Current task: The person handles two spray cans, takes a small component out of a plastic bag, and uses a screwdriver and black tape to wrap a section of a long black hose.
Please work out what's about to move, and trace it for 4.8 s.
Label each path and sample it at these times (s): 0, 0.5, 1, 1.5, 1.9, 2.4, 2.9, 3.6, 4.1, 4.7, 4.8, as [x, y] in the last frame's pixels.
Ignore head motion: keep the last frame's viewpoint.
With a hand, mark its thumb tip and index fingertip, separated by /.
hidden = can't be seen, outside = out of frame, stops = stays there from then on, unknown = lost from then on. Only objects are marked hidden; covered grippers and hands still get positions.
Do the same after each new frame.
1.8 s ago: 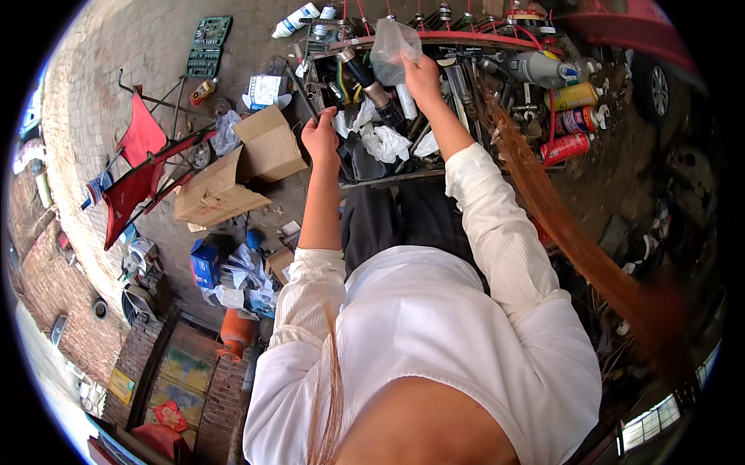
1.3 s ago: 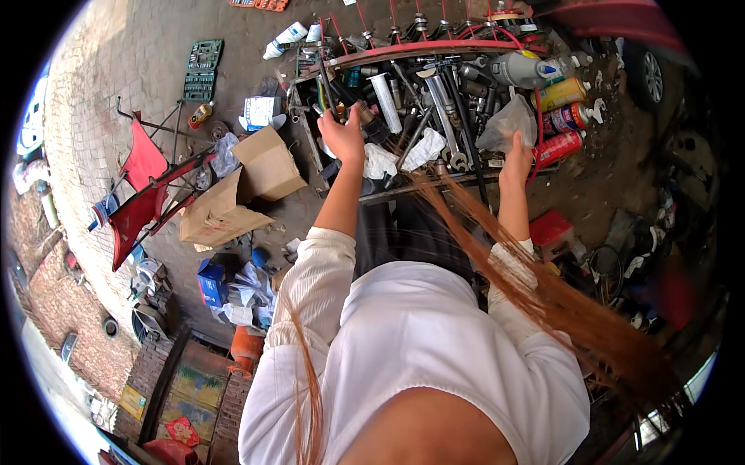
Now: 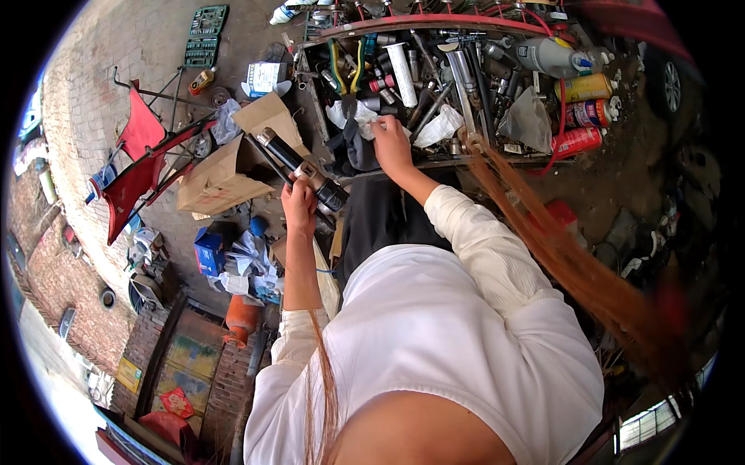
black and silver air ratchet: [303, 170] [339, 147] [338, 143] [332, 152] [349, 156] [354, 156] [354, 159] [354, 162] [352, 160] [364, 156] [386, 162]
long thin black rod tool: [281, 172] [315, 155] [313, 146] [312, 154] [321, 149] [321, 148] [322, 148] [323, 145] [326, 140] [341, 131] [367, 129]
grey cloth: [353, 144] [318, 151] stops
large crumpled white rag: [364, 120] [352, 124] [355, 134] stops
small white tissue: [440, 126] [440, 126] [418, 129] [393, 156] [383, 160] [383, 160] [383, 160] [383, 160] [383, 160] hidden hidden
yellow and black utility knife: hidden [381, 123] [381, 123] [381, 123] [381, 122] [394, 130] [460, 124] [435, 139] [455, 97] [424, 148] [410, 169]
dark steel extension bar: [431, 110] [431, 110] [431, 110] [431, 110] [431, 110] [431, 110] [436, 128] [454, 134] [456, 64] [444, 68] [444, 68]
left hand: [304, 175]/[301, 177] [327, 154]/[336, 145] [326, 147]/[338, 142] [318, 152]/[332, 154] [339, 157]/[345, 160] [341, 153]/[340, 161] [345, 156]/[341, 163] [342, 153]/[349, 150] [347, 151]/[348, 153] [367, 149]/[366, 156] [386, 151]/[386, 156]
right hand: [377, 136]/[373, 125] [366, 152]/[364, 135] [439, 132]/[435, 126] [361, 157]/[349, 147] [381, 131]/[390, 124] [393, 134]/[401, 123] [446, 117]/[457, 123] [424, 139]/[437, 145] [446, 95]/[459, 95] [406, 156]/[415, 137] [394, 180]/[399, 152]

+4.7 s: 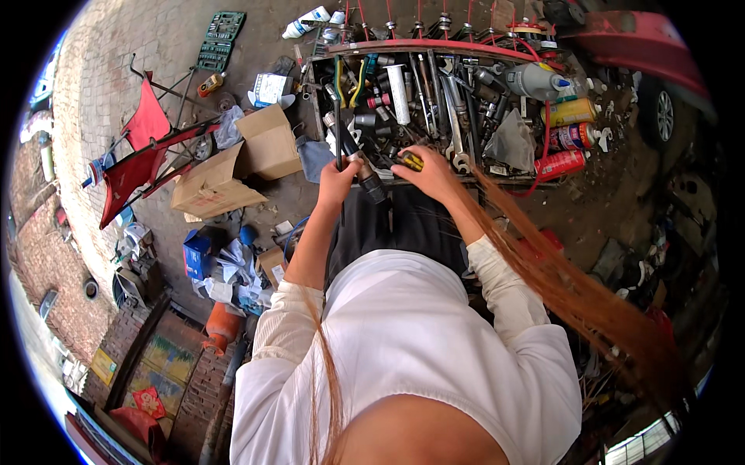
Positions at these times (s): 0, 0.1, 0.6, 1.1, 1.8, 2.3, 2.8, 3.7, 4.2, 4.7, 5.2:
black and silver air ratchet: [355, 158] [374, 164] [384, 160] stops
long thin black rod tool: [338, 142] [361, 142] [366, 135] [425, 133] [446, 176] [450, 144] [453, 159] [464, 178] [497, 150] [382, 134] [341, 94]
yellow and black utility knife: [412, 162] [398, 180] [391, 174] [433, 142] [468, 148] [464, 141] [469, 145] [505, 165] [509, 158] [380, 146] [345, 100]
green and yellow pliers: [349, 85] [349, 85] [349, 85] [349, 85] [352, 73] [330, 81] [338, 83] stops
left hand: [359, 160]/[359, 168] [378, 164]/[377, 169] [364, 147]/[382, 146] [413, 160]/[411, 161] [367, 90]/[350, 74] [340, 94]/[327, 89] [365, 100]/[363, 103] [413, 171]/[405, 172] [446, 181]/[440, 148] [382, 163]/[372, 149] [349, 114]/[333, 107]
right hand: [396, 170]/[406, 154] [382, 191]/[389, 166] [379, 178]/[390, 167] [419, 140]/[410, 142] [452, 142]/[450, 146] [444, 136]/[444, 143] [450, 139]/[448, 145] [501, 148]/[490, 143] [500, 139]/[488, 130] [382, 159]/[381, 148] [466, 99]/[480, 85]

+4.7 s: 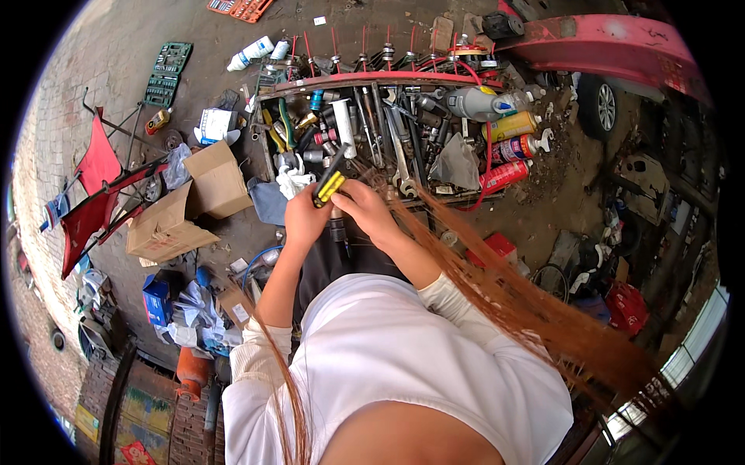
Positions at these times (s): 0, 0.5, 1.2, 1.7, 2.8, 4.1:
long thin black rod tool: [331, 171] [288, 131] [273, 154] [290, 165] [278, 171] [369, 212]
yellow and black utility knife: [331, 186] [292, 138] [284, 166] [297, 176] [284, 182] [363, 225]
long black breaker bar: [417, 145] [417, 145] [417, 145] [417, 145] [410, 153] [406, 164]
left hand: [333, 200]/[322, 187] [297, 152]/[281, 146] [302, 174]/[302, 174] [313, 187]/[310, 187] [300, 195]/[299, 196] [362, 241]/[349, 230]
right hand: [334, 198]/[331, 186] [409, 126]/[422, 111] [396, 175]/[392, 173] [350, 209]/[353, 209] [406, 178]/[414, 174] [405, 225]/[402, 212]

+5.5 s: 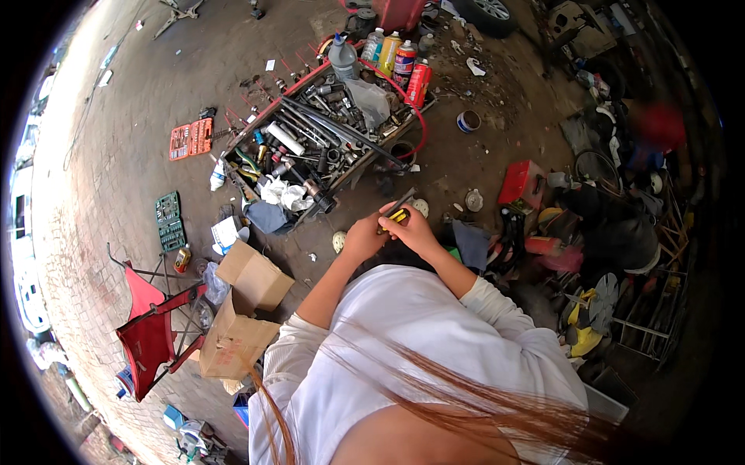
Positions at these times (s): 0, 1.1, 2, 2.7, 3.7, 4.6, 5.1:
long thin black rod tool: [397, 203] [372, 216] [321, 156] [222, 204] [226, 192] [295, 160] [538, 177]
yellow and black utility knife: [395, 219] [382, 226] [330, 162] [229, 200] [235, 190] [310, 157] [537, 184]
left hand: [388, 233]/[386, 219] [396, 224]/[392, 225] [349, 165]/[347, 167] [243, 196]/[243, 196] [245, 190]/[246, 200] [316, 164]/[319, 174] [539, 192]/[524, 188]
right hand: [383, 219]/[383, 213] [385, 117]/[385, 117] [363, 163]/[365, 164] [282, 190]/[285, 188] [298, 189]/[299, 184] [428, 160]/[427, 155] [543, 174]/[540, 170]

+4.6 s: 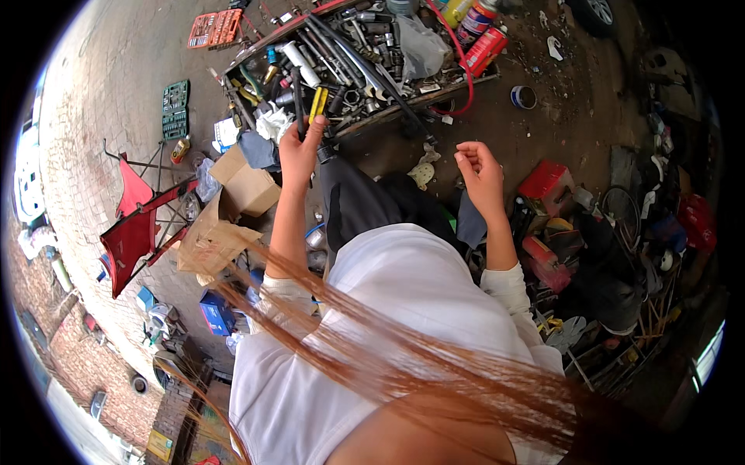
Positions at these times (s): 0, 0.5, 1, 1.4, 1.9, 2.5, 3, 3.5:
long thin black rod tool: [299, 105] [566, 226] [581, 237] [618, 180] [668, 153] [680, 125] [679, 82] hidden
yellow and black utility knife: [318, 105] [560, 233] [576, 237] [617, 183] [666, 161] [680, 137] [679, 92] [684, 78]
left hand: [321, 118]/[325, 126] [556, 244]/[546, 228] [572, 235]/[580, 225] [618, 181]/[625, 180] [669, 156]/[665, 152] [681, 130]/[679, 132] [681, 87]/[678, 88] unknown
right hand: [459, 157]/[460, 149] [572, 227]/[571, 220] [585, 236]/[580, 231] [618, 182]/[614, 180] [667, 167]/[665, 164] [681, 141]/[679, 137] [682, 104]/[680, 101] [684, 85]/[683, 86]

